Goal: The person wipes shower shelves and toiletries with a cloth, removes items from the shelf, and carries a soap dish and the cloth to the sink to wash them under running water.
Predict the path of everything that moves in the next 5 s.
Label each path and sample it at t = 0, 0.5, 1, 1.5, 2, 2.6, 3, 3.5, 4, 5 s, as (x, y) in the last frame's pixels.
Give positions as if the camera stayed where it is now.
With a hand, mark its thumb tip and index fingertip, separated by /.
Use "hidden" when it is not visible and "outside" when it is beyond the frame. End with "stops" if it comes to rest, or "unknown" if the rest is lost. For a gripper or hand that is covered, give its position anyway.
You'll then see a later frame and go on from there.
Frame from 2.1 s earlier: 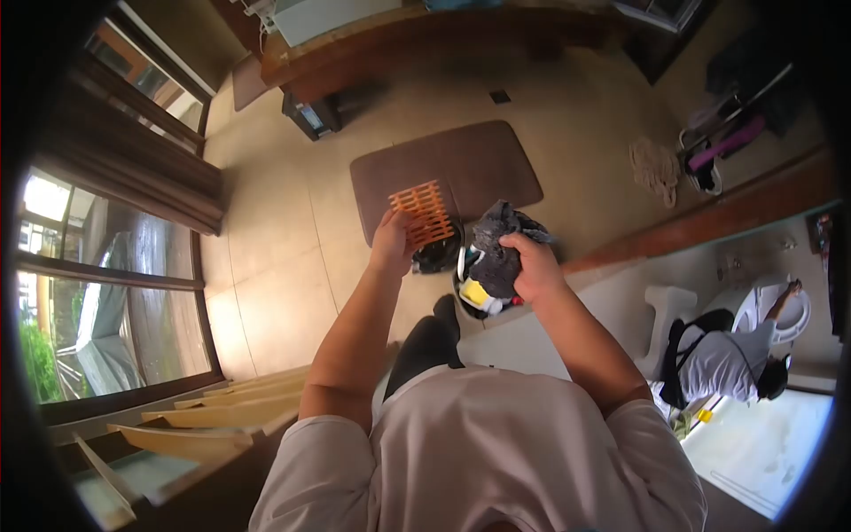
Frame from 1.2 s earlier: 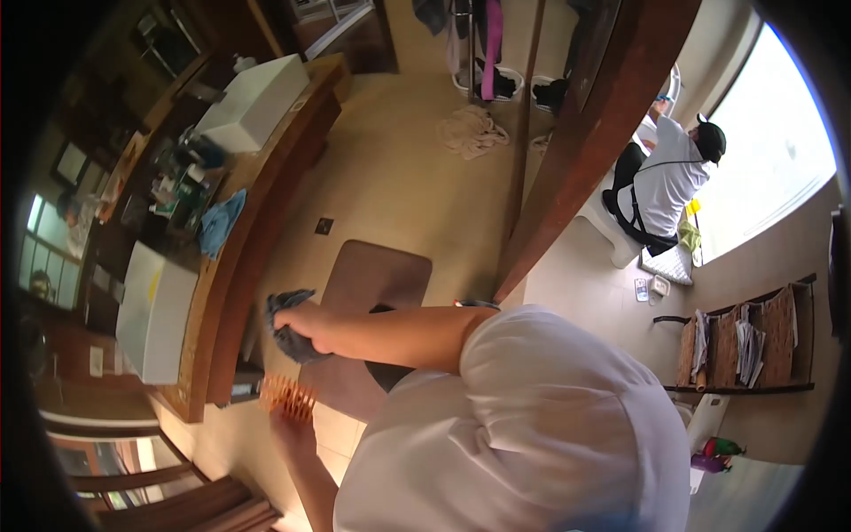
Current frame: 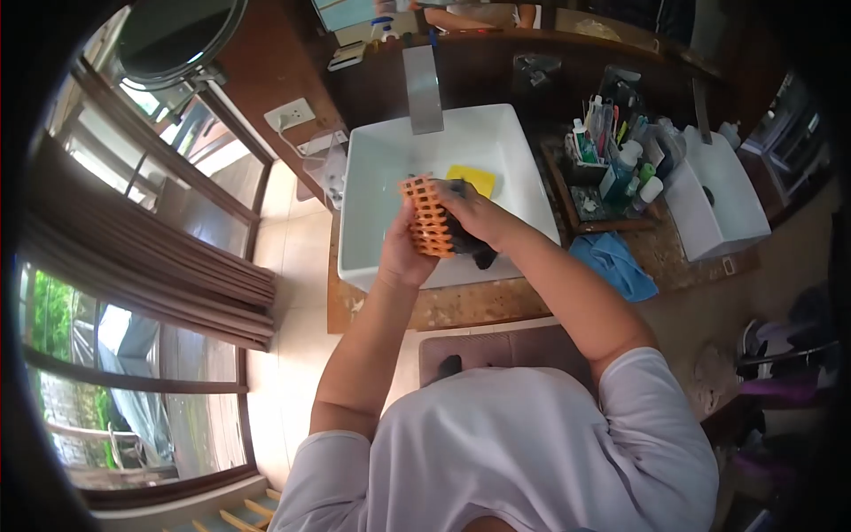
orange slatted soap dish: (427, 217) (346, 174) (418, 162) (443, 166) (436, 166) (440, 168) (436, 170) (417, 164) (421, 170) (428, 181)
dark gray cloth: (465, 229) (376, 177) (438, 177) (449, 193) (446, 192) (445, 195) (419, 156) (411, 148) (423, 154) (404, 183)
yellow sponge: (472, 181) (458, 176) (475, 148) (477, 155) stops
left hand: (404, 200)/(428, 186) (328, 168)/(349, 156) (405, 152)/(426, 155) (429, 156)/(443, 161) (425, 155)/(437, 161) (424, 155)/(434, 158) (429, 159)/(423, 155) (423, 159)/(431, 146) (430, 152)/(426, 146) (390, 154)/(390, 159)
right hand: (433, 189)/(425, 190) (468, 185)/(453, 161) (479, 155)/(471, 145) (520, 75)/(518, 70) (520, 73)/(516, 63) (438, 146)/(441, 145) (433, 143)/(421, 159) (421, 147)/(418, 152) (431, 136)/(420, 147) (432, 164)/(435, 160)

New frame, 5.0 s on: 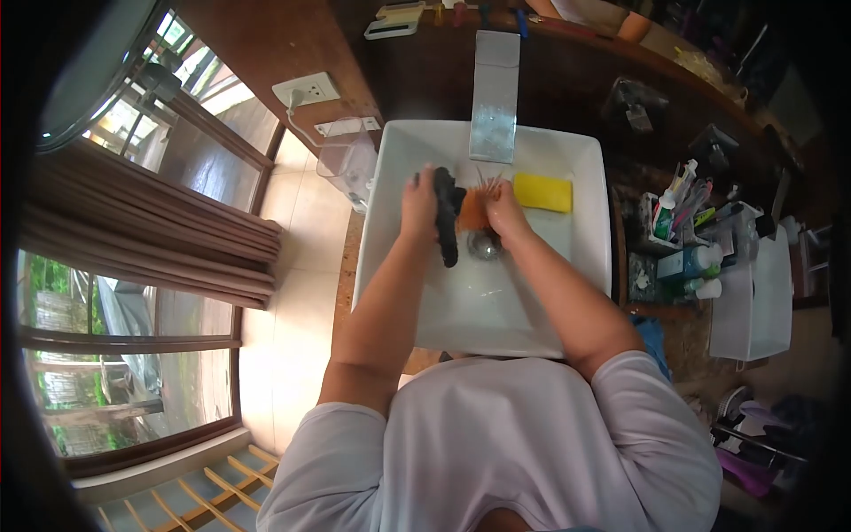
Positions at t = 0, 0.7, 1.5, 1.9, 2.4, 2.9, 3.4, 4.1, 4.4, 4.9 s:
dark gray cloth: (447, 213) (468, 208) (493, 219) (471, 209) (483, 202) (487, 215) (475, 218) (520, 270) stops
left hand: (434, 172)/(432, 173) (468, 173)/(480, 175) (467, 183)/(483, 191) (455, 191)/(473, 188) (466, 190)/(481, 203) (475, 183)/(491, 188) (470, 188)/(483, 190) (473, 208)/(473, 192) (473, 192)/(479, 182) (473, 183)/(461, 169)
right hand: (485, 189)/(490, 182) (449, 201)/(472, 172) (491, 174)/(494, 186) (442, 233)/(450, 219) (455, 202)/(468, 205) (476, 191)/(485, 192) (468, 198)/(474, 201) (488, 207)/(491, 188) (476, 198)/(464, 198) (494, 177)/(480, 179)

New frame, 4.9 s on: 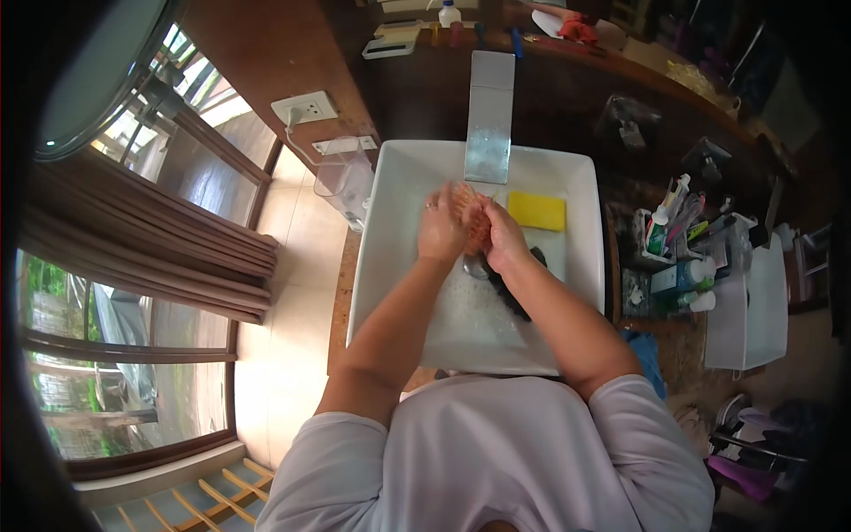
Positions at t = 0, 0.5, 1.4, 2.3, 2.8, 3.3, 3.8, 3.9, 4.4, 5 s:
dark gray cloth: (515, 285) (515, 285) (465, 226) (465, 232) (460, 229) (469, 229) (479, 223) (465, 229) (482, 219) (474, 232)
left hand: (468, 204)/(456, 189) (474, 210)/(476, 204) (438, 192)/(457, 188) (441, 188)/(471, 188) (438, 185)/(466, 184) (447, 185)/(476, 190) (454, 187)/(482, 193) (450, 188)/(479, 192) (442, 187)/(473, 193) (445, 192)/(472, 191)
right hand: (489, 197)/(474, 199) (488, 189)/(485, 201) (472, 233)/(462, 210) (471, 237)/(465, 221) (471, 233)/(460, 218) (474, 232)/(468, 215) (479, 226)/(473, 210) (476, 228)/(471, 212) (482, 224)/(481, 209) (472, 231)/(472, 220)

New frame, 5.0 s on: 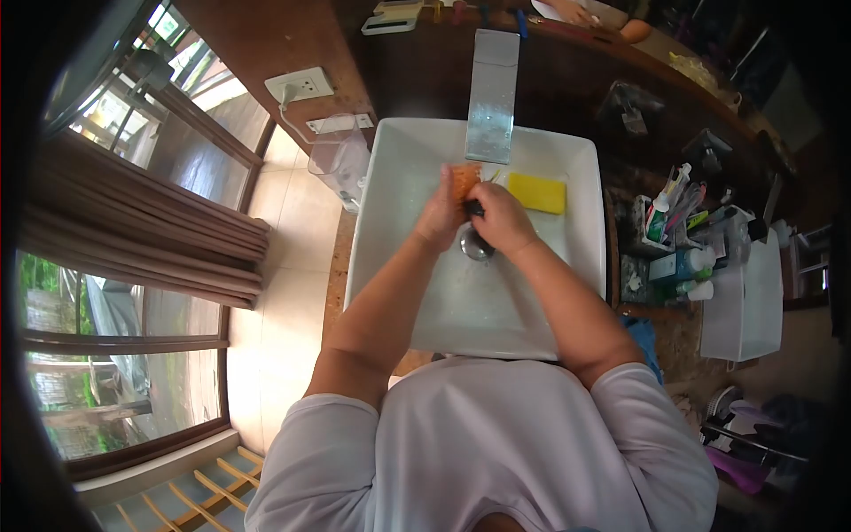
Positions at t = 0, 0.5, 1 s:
dark gray cloth: (475, 211) (477, 210) (497, 222)
right hand: (472, 211)/(472, 200) (478, 217)/(475, 204) (491, 215)/(493, 189)

